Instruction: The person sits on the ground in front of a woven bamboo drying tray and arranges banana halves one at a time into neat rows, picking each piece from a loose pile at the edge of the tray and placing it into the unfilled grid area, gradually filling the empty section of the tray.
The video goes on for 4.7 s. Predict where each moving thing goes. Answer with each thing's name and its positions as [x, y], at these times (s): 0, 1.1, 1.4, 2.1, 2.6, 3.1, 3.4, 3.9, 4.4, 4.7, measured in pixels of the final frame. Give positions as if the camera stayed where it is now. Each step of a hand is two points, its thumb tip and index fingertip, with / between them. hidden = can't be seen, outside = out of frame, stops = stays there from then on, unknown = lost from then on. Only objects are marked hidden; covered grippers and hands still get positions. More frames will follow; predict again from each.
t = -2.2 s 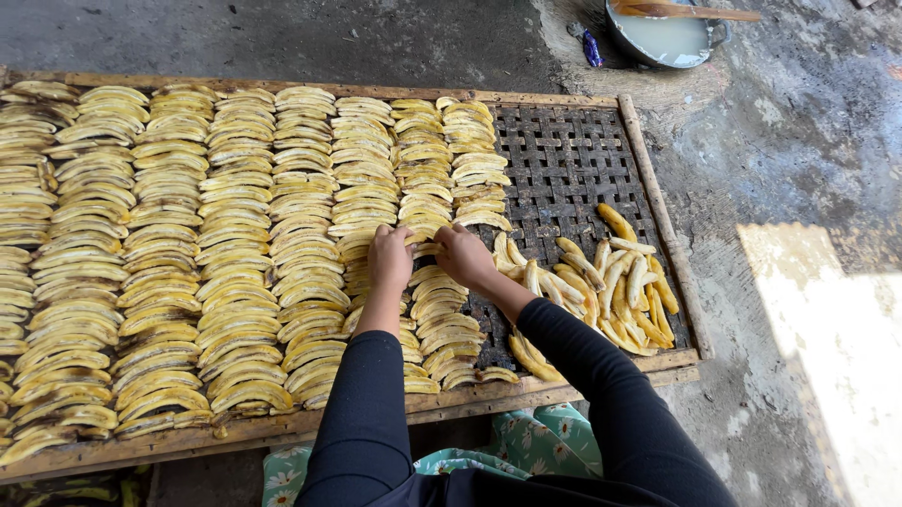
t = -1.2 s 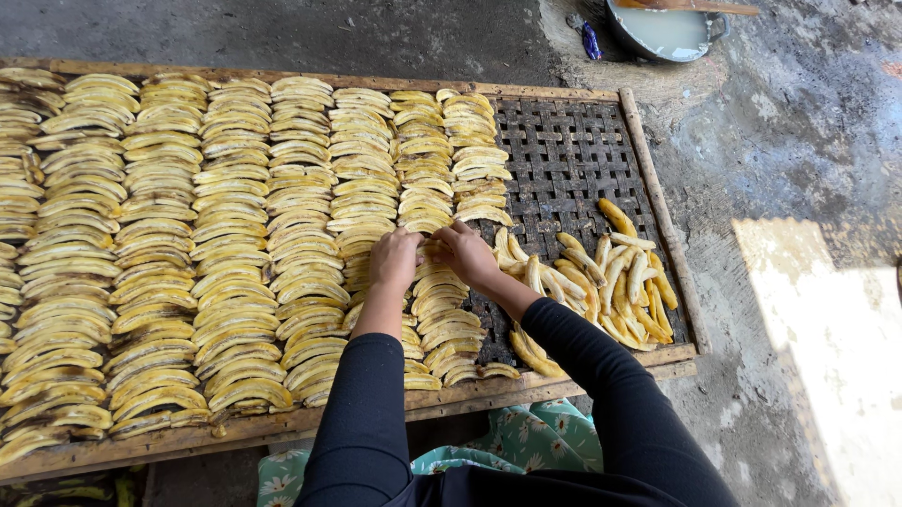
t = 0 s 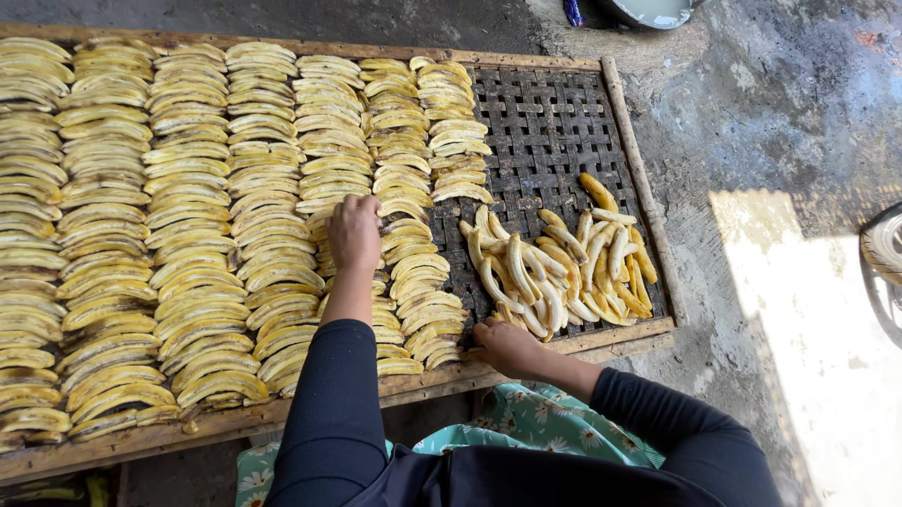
short browned banana slice: [479, 352] [386, 205] [393, 210] hidden hidden hidden hidden hidden hidden hidden
golden sliced peeled banana: [512, 336] [512, 336] [512, 336] [512, 336] [512, 336] [490, 328] [515, 333] [512, 347] [464, 344] [443, 344]
left hand: [373, 215]/[376, 207] [379, 221]/[380, 209] [383, 220]/[386, 215] [471, 118]/[455, 107] [487, 289]/[475, 276] [467, 318]/[457, 299] [481, 312]/[450, 262] [488, 304]/[478, 278] [434, 277]/[427, 267] [417, 277]/[410, 269]
right hand: [479, 355]/[483, 340] [393, 211]/[392, 208] [399, 215]/[403, 209] [511, 266]/[517, 246] [473, 295]/[490, 277] [470, 293]/[473, 276] [469, 280]/[479, 268] [481, 281]/[475, 276] [478, 295]/[493, 282] [479, 288]/[490, 279]

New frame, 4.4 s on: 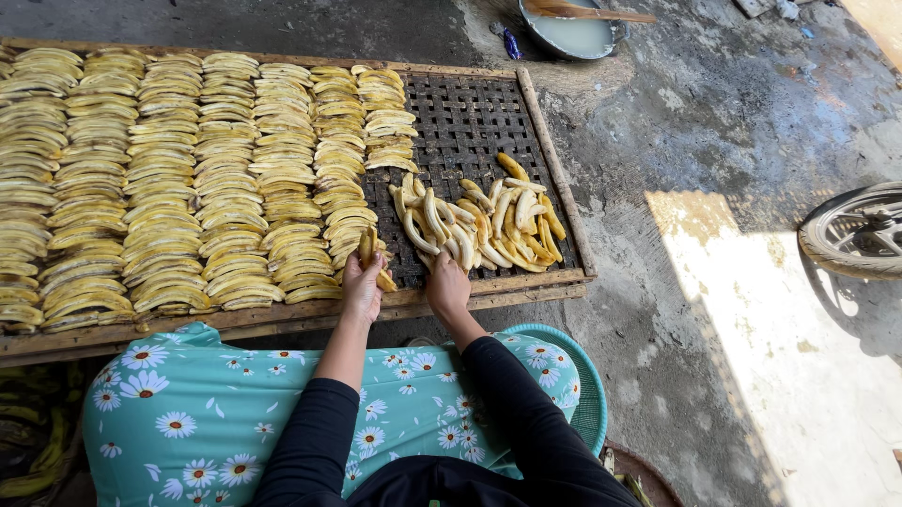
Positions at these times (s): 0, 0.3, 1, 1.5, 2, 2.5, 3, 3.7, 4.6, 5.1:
golden sliced peeled banana: [371, 252] [353, 251] [343, 255] [391, 259] [360, 233] [389, 254] [398, 237] [367, 244] [415, 255] [420, 264]
pale peeled banana: hidden hidden hidden hidden hidden hidden [466, 220] [466, 220] [476, 217] [445, 226]
left hand: [380, 248]/[375, 241] [365, 247]/[360, 242] [356, 253]/[349, 247] [401, 268]/[396, 258] [371, 229]/[375, 230] [391, 231]/[366, 239] [396, 230]/[398, 225] [371, 231]/[363, 229] [417, 233]/[419, 237] [406, 255]/[405, 251]
right hand: [428, 275]/[442, 263] [429, 268]/[439, 260] [411, 280]/[408, 269] [411, 262]/[407, 244] [421, 271]/[418, 262] [413, 270]/[409, 246] [422, 240]/[416, 234] [419, 257]/[416, 247] [464, 239]/[478, 235] [441, 249]/[451, 240]

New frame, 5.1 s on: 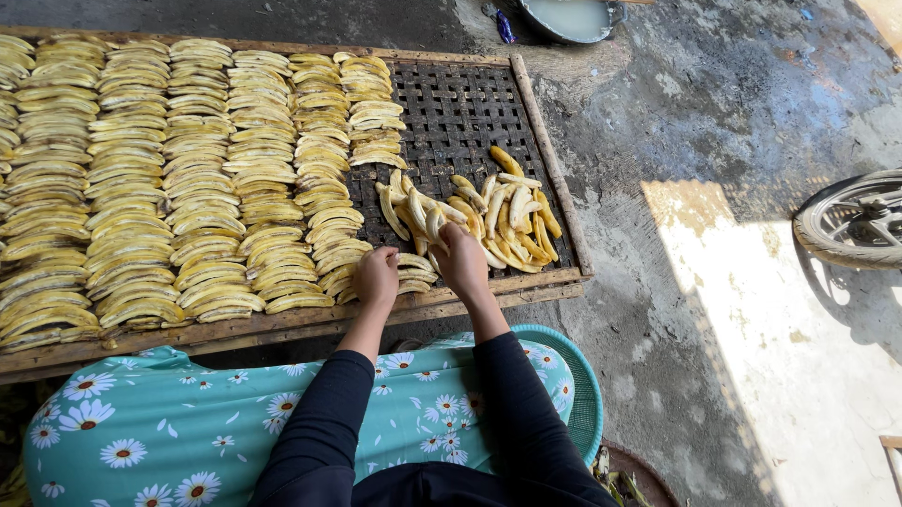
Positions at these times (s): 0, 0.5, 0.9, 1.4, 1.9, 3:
golden sliced peeled banana: [410, 262] [386, 251] [411, 259] stops
pale peeled banana: [435, 223] [452, 243] hidden hidden hidden hidden
left hand: [396, 253]/[395, 248] [361, 235]/[360, 229] [397, 230]/[384, 219] [415, 243]/[395, 228] [444, 239]/[410, 238] [376, 217]/[369, 215]
right hand: [431, 247]/[442, 237] [410, 257]/[401, 247] [411, 223]/[414, 188] [414, 227]/[419, 190] [542, 218]/[575, 203] [411, 224]/[420, 214]

